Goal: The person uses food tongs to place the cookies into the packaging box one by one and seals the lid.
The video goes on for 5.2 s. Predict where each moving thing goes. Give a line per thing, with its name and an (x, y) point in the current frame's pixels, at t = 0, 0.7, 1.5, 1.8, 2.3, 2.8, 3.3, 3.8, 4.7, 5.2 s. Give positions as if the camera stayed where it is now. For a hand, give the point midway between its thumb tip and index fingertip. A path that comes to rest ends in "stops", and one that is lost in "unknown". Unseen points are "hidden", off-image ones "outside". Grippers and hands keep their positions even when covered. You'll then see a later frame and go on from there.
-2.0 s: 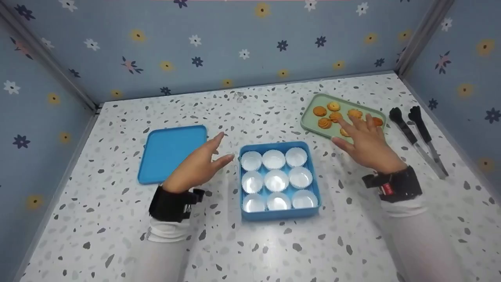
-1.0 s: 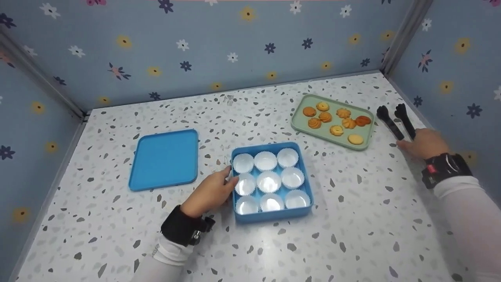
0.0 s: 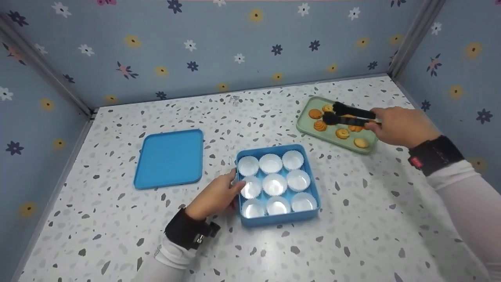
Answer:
black and steel food tongs: (365, 119) (350, 127) (343, 121) (350, 121) (344, 117) (304, 148) (282, 159) (277, 162) (284, 158) (330, 118)
golden swirl cookie: (320, 125) (320, 125) hidden hidden hidden hidden (247, 163) (246, 164) (247, 170) (247, 170)
right hand: (362, 118) (347, 124) (347, 124) (350, 123) (345, 115) (306, 144) (285, 159) (281, 161) (285, 154) (329, 117)

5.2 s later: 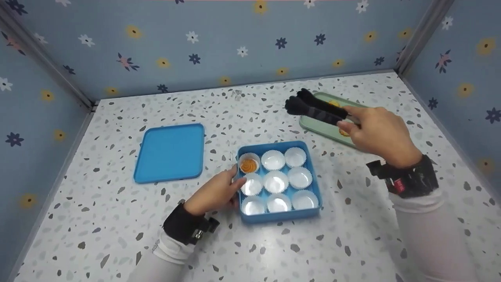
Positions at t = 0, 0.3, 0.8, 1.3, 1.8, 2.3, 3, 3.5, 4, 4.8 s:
black and steel food tongs: (334, 114) (349, 111) (362, 117) (360, 122) (359, 122) (361, 121) (355, 122) (357, 122) (356, 120) (355, 117)
golden swirl cookie: (335, 116) (335, 116) (335, 116) hidden hidden hidden hidden hidden hidden (330, 104)
right hand: (333, 113) (351, 108) (362, 118) (357, 121) (358, 121) (360, 120) (354, 122) (356, 122) (356, 120) (355, 116)

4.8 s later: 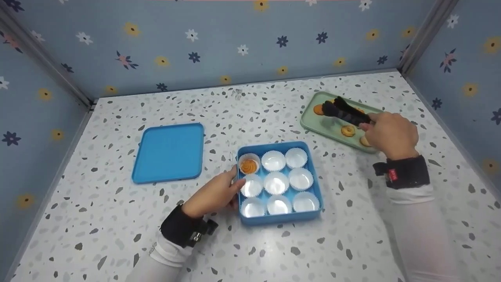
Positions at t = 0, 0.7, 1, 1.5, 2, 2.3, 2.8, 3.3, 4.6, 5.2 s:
black and steel food tongs: (358, 118) (334, 122) (317, 144) (306, 161) (304, 162) (304, 162) (307, 161) (350, 124) (390, 131) (388, 131)
golden swirl cookie: (332, 104) (305, 128) (293, 139) (272, 158) (273, 160) stops
right hand: (358, 117) (337, 121) (319, 141) (307, 158) (305, 159) (304, 161) (309, 158) (352, 123) (388, 129) (386, 130)

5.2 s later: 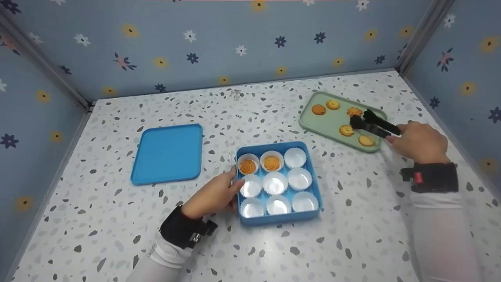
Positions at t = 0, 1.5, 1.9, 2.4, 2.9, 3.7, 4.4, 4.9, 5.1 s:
black and steel food tongs: (387, 130) (379, 128) (378, 127) (379, 128) (379, 125) (349, 131) (327, 156) (320, 159) (320, 159)
right hand: (384, 129) (378, 126) (376, 125) (376, 126) (379, 124) (350, 129) (329, 154) (324, 157) (325, 158)

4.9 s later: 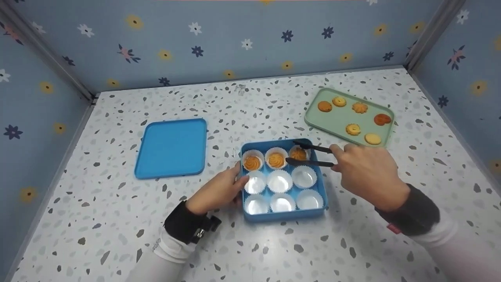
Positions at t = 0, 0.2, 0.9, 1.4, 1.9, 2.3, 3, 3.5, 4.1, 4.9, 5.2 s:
black and steel food tongs: (326, 157) (326, 156) (326, 159) (327, 158) (338, 136) (364, 113) (385, 136) (383, 135) (383, 133) (382, 132) (381, 129)
right hand: (331, 155) (331, 156) (330, 159) (330, 159) (339, 135) (366, 115) (384, 134) (383, 134) (382, 131) stops

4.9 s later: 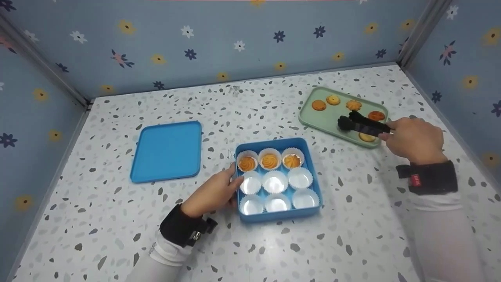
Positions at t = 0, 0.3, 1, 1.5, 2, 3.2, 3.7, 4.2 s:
black and steel food tongs: (376, 128) (374, 126) (365, 122) (332, 139) (286, 171) (284, 178) (350, 120) (402, 130)
yellow ring swirl cookie: hidden hidden hidden (288, 130) (249, 172) (250, 185) stops
right hand: (375, 127) (376, 124) (366, 120) (334, 136) (287, 166) (285, 174) (352, 118) (400, 127)

